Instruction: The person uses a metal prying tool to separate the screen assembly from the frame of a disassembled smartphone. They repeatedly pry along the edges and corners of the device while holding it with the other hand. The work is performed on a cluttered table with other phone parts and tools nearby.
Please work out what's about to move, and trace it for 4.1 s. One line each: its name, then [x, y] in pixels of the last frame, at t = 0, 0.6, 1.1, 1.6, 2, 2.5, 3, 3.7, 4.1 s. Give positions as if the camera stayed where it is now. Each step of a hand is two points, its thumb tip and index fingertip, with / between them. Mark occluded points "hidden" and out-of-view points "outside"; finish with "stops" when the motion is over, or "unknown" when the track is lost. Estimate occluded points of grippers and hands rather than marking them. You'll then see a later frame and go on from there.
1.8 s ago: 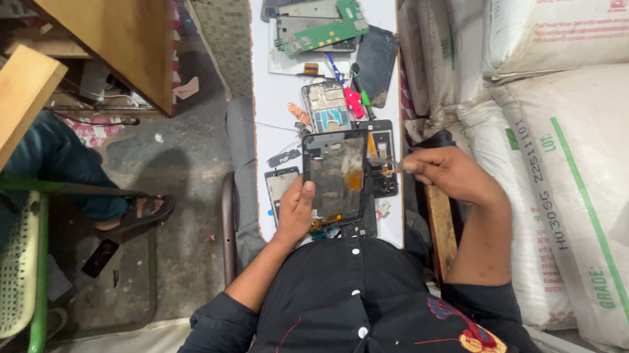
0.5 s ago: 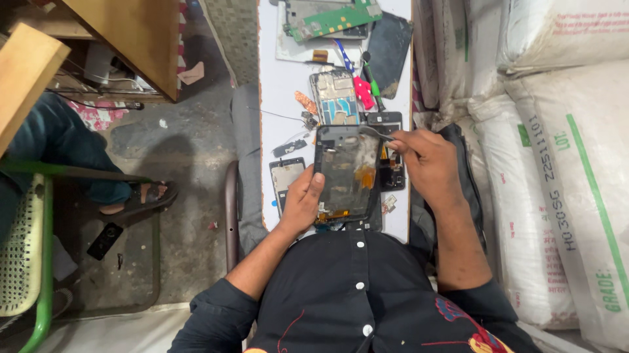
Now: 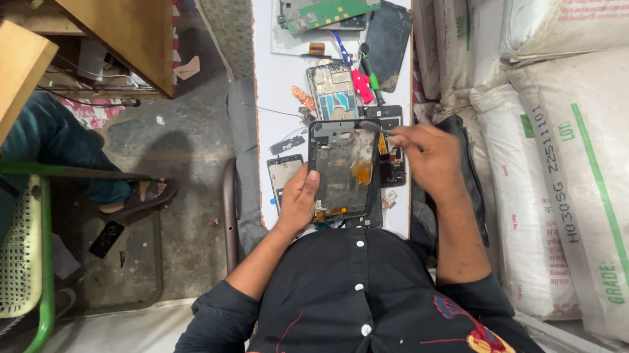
black device frame with orange flex cables: [342, 170] [337, 165] [335, 164] [325, 158] [324, 155] [324, 152] [329, 156] [320, 152] [316, 148]
thin grey brush-like prying tool: [391, 133] [394, 150] [383, 143] [365, 140] [370, 175] [368, 168] [365, 127] [371, 189] [363, 173]
left hand: [314, 172]/[327, 166] [303, 167]/[319, 158] [303, 166]/[320, 162] [296, 164]/[313, 153] [294, 163]/[311, 153] [295, 159]/[311, 150] [302, 165]/[315, 154] [291, 160]/[308, 152] [287, 160]/[303, 151]
right hand: [397, 139]/[396, 132] [394, 151]/[395, 145] [393, 155]/[379, 128] [375, 156]/[364, 123] [378, 192]/[367, 163] [370, 184]/[367, 157] [365, 138]/[362, 107] [374, 202]/[367, 179] [365, 188]/[363, 163]

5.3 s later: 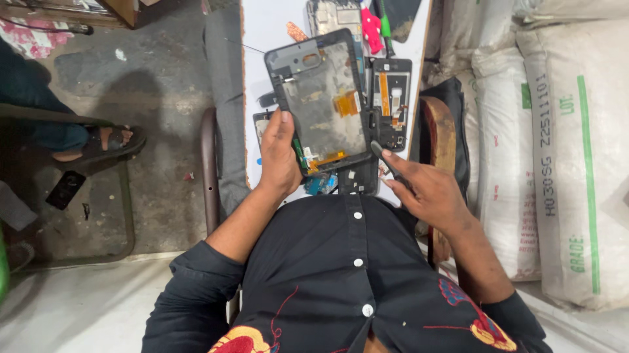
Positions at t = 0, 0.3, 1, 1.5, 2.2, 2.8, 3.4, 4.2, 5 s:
black device frame with orange flex cables: [319, 103] [318, 100] [317, 102] [318, 105] [313, 104] [315, 113] [318, 119] [324, 120] [328, 128]
thin grey brush-like prying tool: [387, 163] [382, 166] [375, 160] [370, 167] [381, 158] [383, 86] [363, 98] [458, 101] [436, 105]
right hand: [387, 183]/[387, 153] [395, 176]/[383, 160] [375, 171]/[386, 160] [371, 179]/[382, 165] [382, 168]/[391, 157] [393, 110]/[390, 86] [385, 124]/[375, 102] [451, 116]/[463, 91] [429, 130]/[438, 109]

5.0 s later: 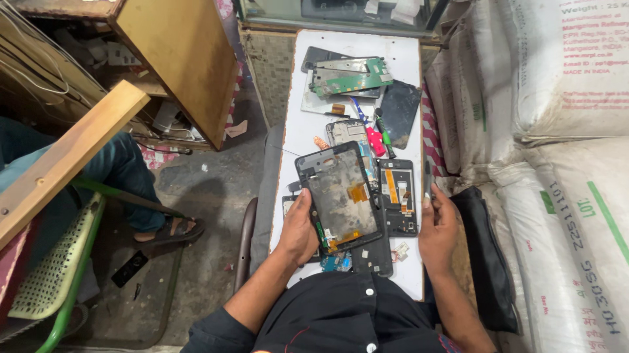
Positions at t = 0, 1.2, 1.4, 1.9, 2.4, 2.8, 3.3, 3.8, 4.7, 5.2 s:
black device frame with orange flex cables: [340, 197] [340, 196] [340, 196] [341, 198] [340, 198] [341, 199] [343, 198] [372, 209] [356, 211] [354, 214]
thin grey brush-like prying tool: [429, 184] [424, 187] [421, 184] [375, 176] [363, 168] [369, 171] [363, 175] [389, 182] stops
left hand: [304, 190]/[329, 184] [309, 190]/[331, 186] [298, 189]/[328, 185] [294, 191]/[325, 186] [321, 199]/[332, 189] [322, 200]/[333, 187] [323, 199]/[334, 190] [356, 211]/[362, 213] [334, 211]/[349, 200] [334, 211]/[346, 200]
right hand: [425, 204]/[431, 188] [421, 202]/[427, 186] [420, 201]/[425, 183] [385, 190]/[375, 174] [379, 186]/[366, 168] [379, 186]/[369, 172] [376, 187]/[368, 172] [392, 192]/[389, 181] [394, 194]/[390, 179] [397, 198]/[389, 178]

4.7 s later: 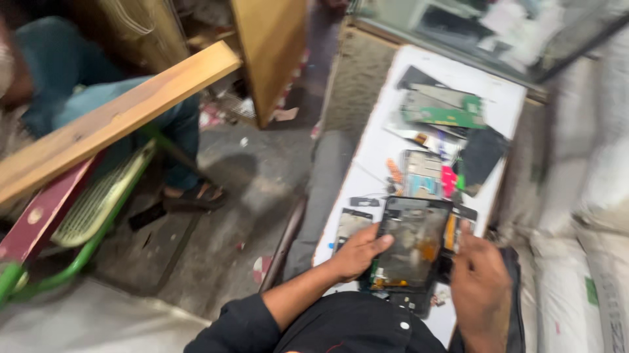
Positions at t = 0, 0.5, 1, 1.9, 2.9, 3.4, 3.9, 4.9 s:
thin grey brush-like prying tool: [459, 226] [460, 227] [461, 230] [440, 223] [458, 228] [465, 229] [492, 238] [481, 241]
right hand: [464, 243]/[466, 227] [467, 248]/[466, 226] [468, 251]/[467, 228] [455, 242]/[448, 221] [473, 255]/[468, 230] [485, 254]/[478, 233] [502, 251]/[487, 235] [492, 247]/[487, 241]

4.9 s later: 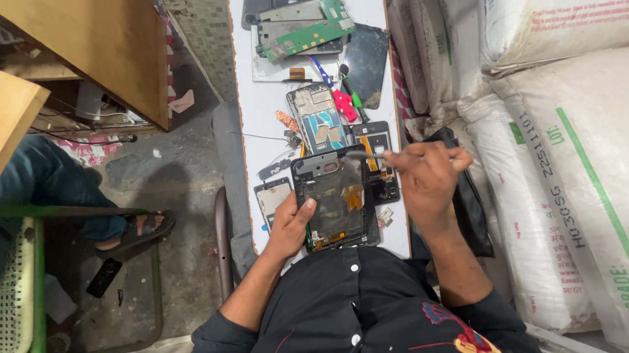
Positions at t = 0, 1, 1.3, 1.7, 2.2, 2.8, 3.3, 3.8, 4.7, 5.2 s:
thin grey brush-like prying tool: [385, 157] [390, 150] [392, 147] [385, 151] [388, 152] [400, 157] [396, 147] [393, 150] [377, 171] [376, 169]
right hand: [398, 157]/[389, 155] [398, 154]/[391, 149] [406, 152]/[394, 149] [395, 152]/[389, 149] [402, 152]/[394, 150] [421, 156]/[404, 156] [408, 149]/[396, 143] [420, 156]/[397, 147] [393, 184]/[384, 171] [389, 176]/[387, 165]

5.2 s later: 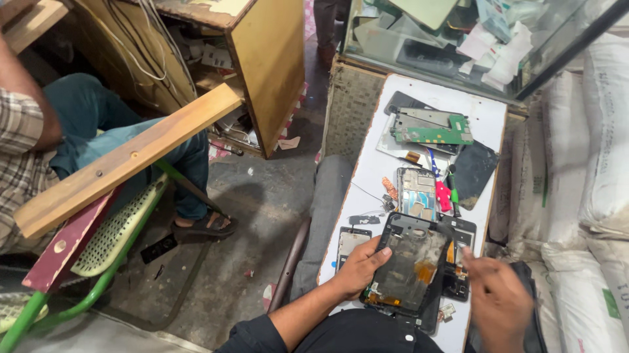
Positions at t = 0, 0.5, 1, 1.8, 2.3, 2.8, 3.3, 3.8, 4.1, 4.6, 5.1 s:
thin grey brush-like prying tool: [459, 251] [462, 247] [468, 240] [472, 236] [461, 241] [469, 233] [449, 232] [453, 237] [456, 238] [451, 244] [444, 243]
left hand: [389, 250]/[403, 245] [389, 248]/[403, 242] [388, 246]/[403, 241] [382, 245]/[395, 239] [380, 247]/[392, 240] [382, 247]/[395, 241] [385, 245]/[399, 240] [387, 245]/[400, 240] [386, 246]/[400, 240] [383, 244]/[397, 237] [382, 242]/[394, 235]
right hand: [469, 263]/[472, 252] [467, 262]/[466, 249] [471, 260]/[472, 244] [476, 259]/[473, 238] [465, 256]/[465, 246] [470, 253]/[470, 238] [460, 249]/[458, 233] [466, 253]/[464, 241] [464, 254]/[462, 245] [461, 258]/[461, 246] [454, 255]/[455, 247]

